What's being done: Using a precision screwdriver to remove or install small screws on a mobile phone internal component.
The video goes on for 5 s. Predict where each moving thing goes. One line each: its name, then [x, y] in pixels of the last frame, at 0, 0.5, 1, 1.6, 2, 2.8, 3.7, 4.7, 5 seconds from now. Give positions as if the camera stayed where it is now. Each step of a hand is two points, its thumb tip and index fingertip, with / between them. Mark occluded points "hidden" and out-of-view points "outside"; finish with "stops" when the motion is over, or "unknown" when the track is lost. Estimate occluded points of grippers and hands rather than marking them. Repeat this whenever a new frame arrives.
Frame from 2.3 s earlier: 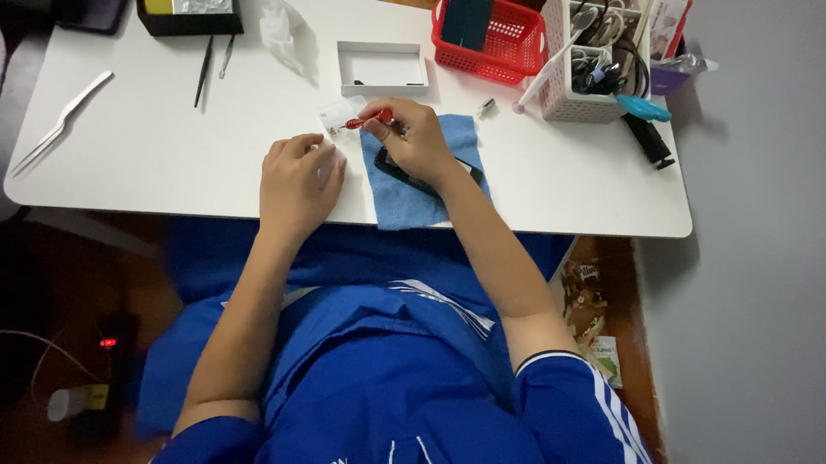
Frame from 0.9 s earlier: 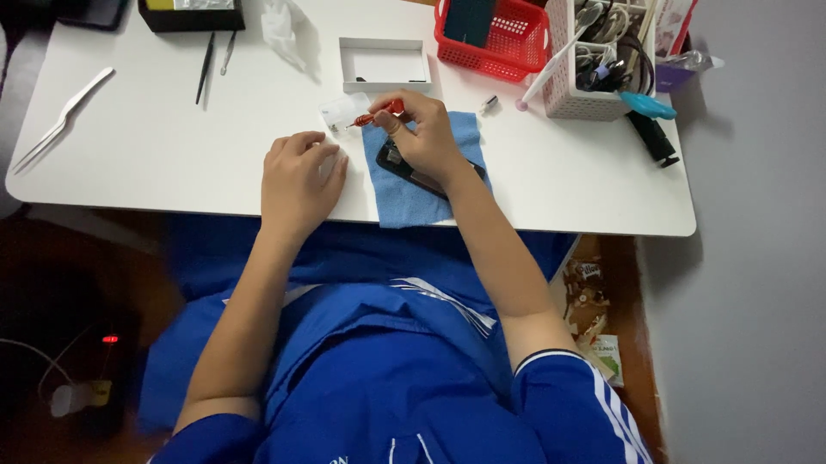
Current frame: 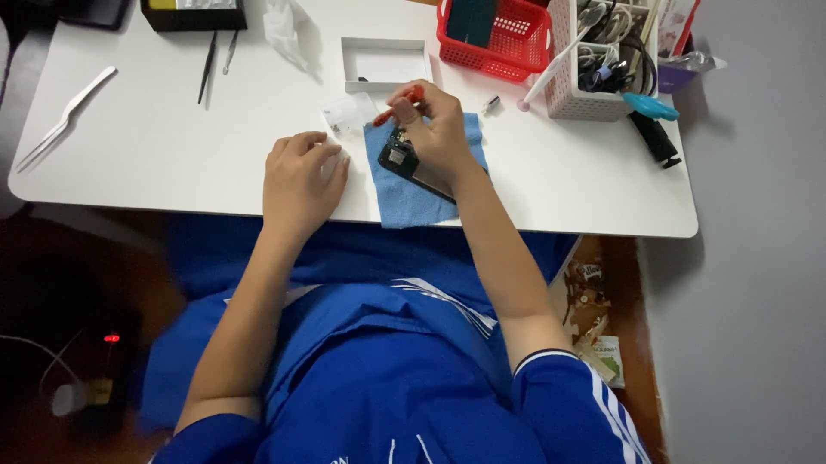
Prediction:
red-orange precision screwdriver: [396, 107] [423, 125] [420, 126] [418, 127] [416, 129] [423, 125] [421, 126] [414, 128] [414, 127]
left hand: [342, 159]/[339, 151] [345, 160]/[339, 152] [344, 159]/[340, 153] [344, 160]/[340, 152] [344, 161]/[341, 153] [343, 160]/[340, 152] [345, 161]/[342, 156] [421, 152]/[403, 147] [428, 155]/[417, 128]
right hand: [395, 100]/[389, 106] [419, 113]/[416, 129] [412, 116]/[413, 127] [410, 117]/[411, 126] [410, 117]/[410, 128] [417, 114]/[418, 125] [416, 121]/[419, 128] [413, 111]/[411, 101] [417, 109]/[414, 100]

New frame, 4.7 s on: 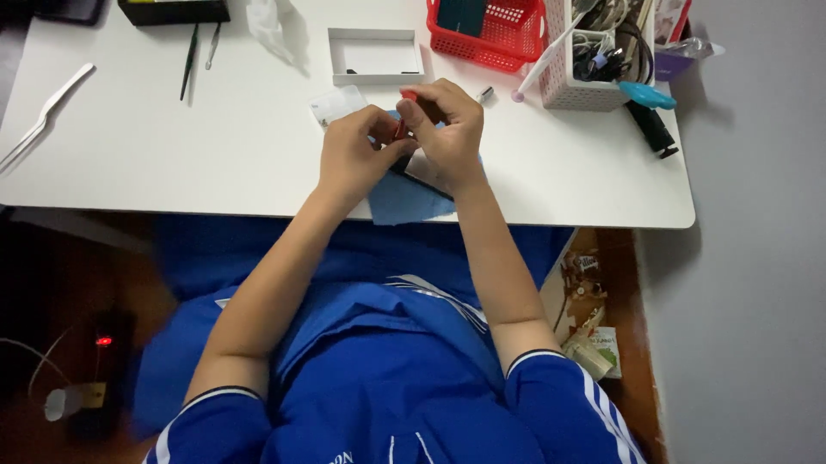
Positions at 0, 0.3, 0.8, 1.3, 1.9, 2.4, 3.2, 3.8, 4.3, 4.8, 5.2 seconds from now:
left hand: [412, 145]/[393, 141] [419, 149]/[406, 120] [411, 138]/[388, 136] [395, 138]/[404, 137] [399, 137]/[404, 138] [409, 144]/[408, 139] [407, 145]/[394, 134] [406, 147]/[409, 140] [402, 143]/[406, 134] [402, 140]/[409, 129] [392, 164]/[384, 151]
right hand: [401, 104]/[399, 92] [405, 101]/[401, 91] [403, 103]/[398, 93] [404, 105]/[396, 97] [404, 100]/[392, 102] [402, 99]/[393, 94] [398, 100]/[388, 95] [398, 109]/[387, 104] [404, 103]/[395, 97] [404, 98]/[389, 101] [381, 115]/[398, 123]

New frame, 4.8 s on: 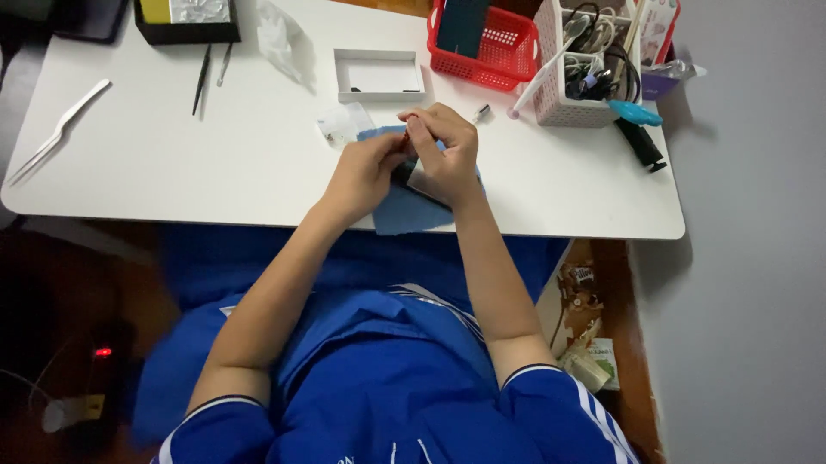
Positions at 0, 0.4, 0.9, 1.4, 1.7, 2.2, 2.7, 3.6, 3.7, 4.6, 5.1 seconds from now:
red-orange precision screwdriver: [405, 139] [400, 135] [360, 112] [358, 114] [355, 115] [361, 112] [367, 110] [379, 108] stops
left hand: [405, 153]/[411, 144] [395, 176]/[387, 164] [365, 182]/[357, 169] [367, 184]/[359, 170] [366, 184]/[360, 170] [366, 183]/[358, 169] [359, 178]/[348, 160] [347, 160]/[341, 141] [351, 159]/[350, 152] [346, 161]/[348, 163] [347, 159]/[349, 164]
right hand: [409, 114]/[394, 117] [387, 130]/[402, 138] [356, 102]/[357, 110] [358, 102]/[356, 110] [353, 106]/[353, 111] [361, 101]/[359, 108] [370, 93]/[365, 105] [384, 81]/[378, 102] [382, 82]/[376, 103] [380, 86]/[375, 107] [380, 88]/[374, 108]

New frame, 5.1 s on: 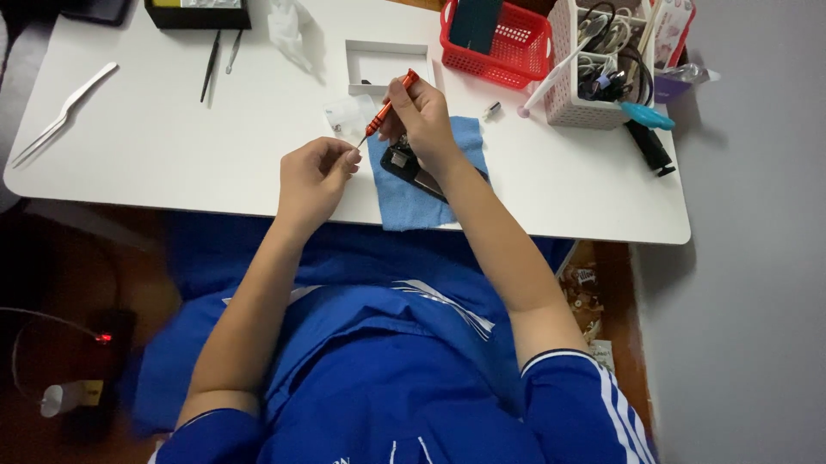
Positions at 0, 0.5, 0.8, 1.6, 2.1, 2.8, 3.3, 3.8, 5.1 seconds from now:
left hand: [356, 153]/[358, 158] [357, 155]/[358, 159] [356, 155]/[357, 159] [356, 155]/[358, 159] [357, 154]/[358, 160] [357, 155]/[359, 161] [357, 154]/[358, 162] [355, 162]/[359, 166] [365, 171]/[363, 171]
right hand: [392, 81]/[385, 102] [393, 82]/[386, 101] [391, 83]/[386, 102] [392, 85]/[386, 103] [392, 84]/[387, 103] [393, 85]/[387, 103] [395, 82]/[389, 100] [398, 86]/[391, 106] [401, 96]/[394, 114]

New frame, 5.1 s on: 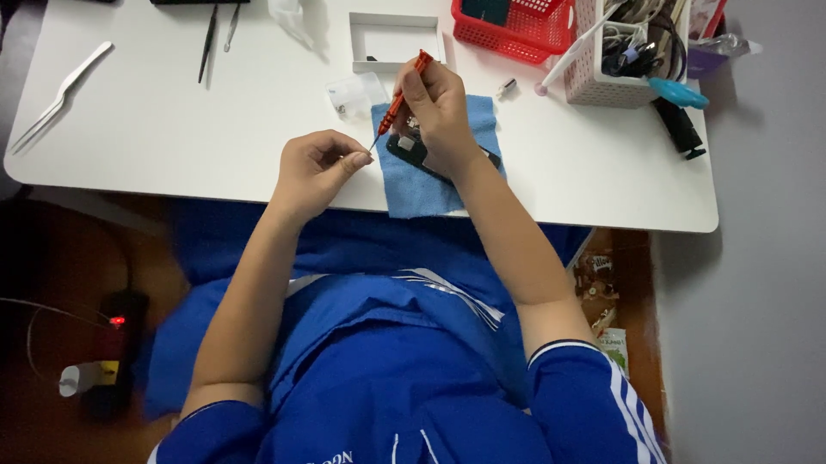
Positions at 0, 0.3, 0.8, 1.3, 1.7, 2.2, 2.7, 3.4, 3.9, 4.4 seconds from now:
red-orange precision screwdriver: [399, 101] [421, 113] [516, 256] [517, 259] [519, 260] [519, 265] [526, 268] [525, 264] [515, 267] [505, 186]
left hand: [369, 154]/[367, 155] [364, 161]/[362, 165] [422, 252]/[419, 251] [417, 246]/[419, 248] [421, 247]/[423, 249] [422, 246]/[426, 250] [412, 247]/[421, 251] [415, 247]/[421, 250] [413, 255]/[418, 249] [428, 216]/[352, 140]
right hand: [404, 72]/[398, 93] [438, 89]/[420, 105] [562, 289]/[529, 243] [546, 277]/[511, 234] [544, 271]/[510, 236] [577, 295]/[537, 250] [580, 302]/[535, 252] [574, 292]/[532, 247] [561, 294]/[526, 253] [543, 202]/[512, 176]

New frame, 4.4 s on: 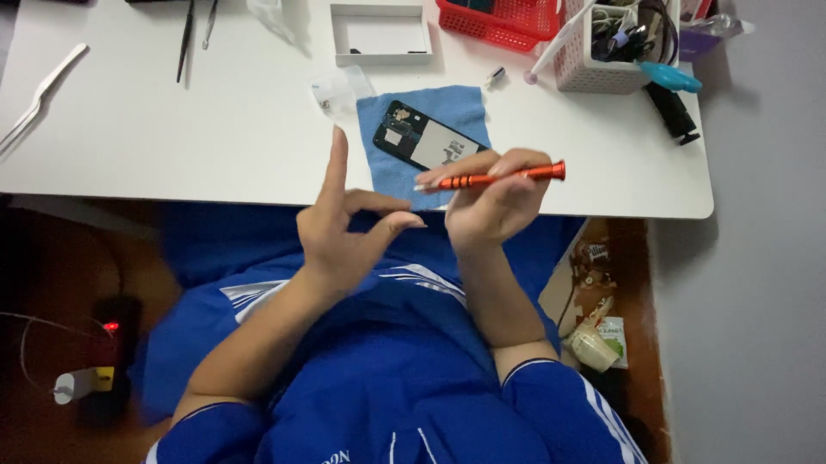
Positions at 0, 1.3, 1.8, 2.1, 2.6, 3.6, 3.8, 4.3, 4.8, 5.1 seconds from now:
red-orange precision screwdriver: [493, 178] [467, 121] stops
small black phone component: [355, 50] [354, 55] [355, 58] [372, 32] [401, 95] [404, 99] [405, 104] hidden hidden hidden
left hand: [417, 212]/[334, 136] [362, 55]/[350, 48] [365, 61]/[349, 65] [374, 14]/[368, 24] [397, 81]/[395, 78] [398, 101]/[404, 86] [402, 106]/[409, 98] [400, 113]/[399, 108] stops
right hand: [532, 193]/[500, 167] [485, 107]/[464, 115] stops

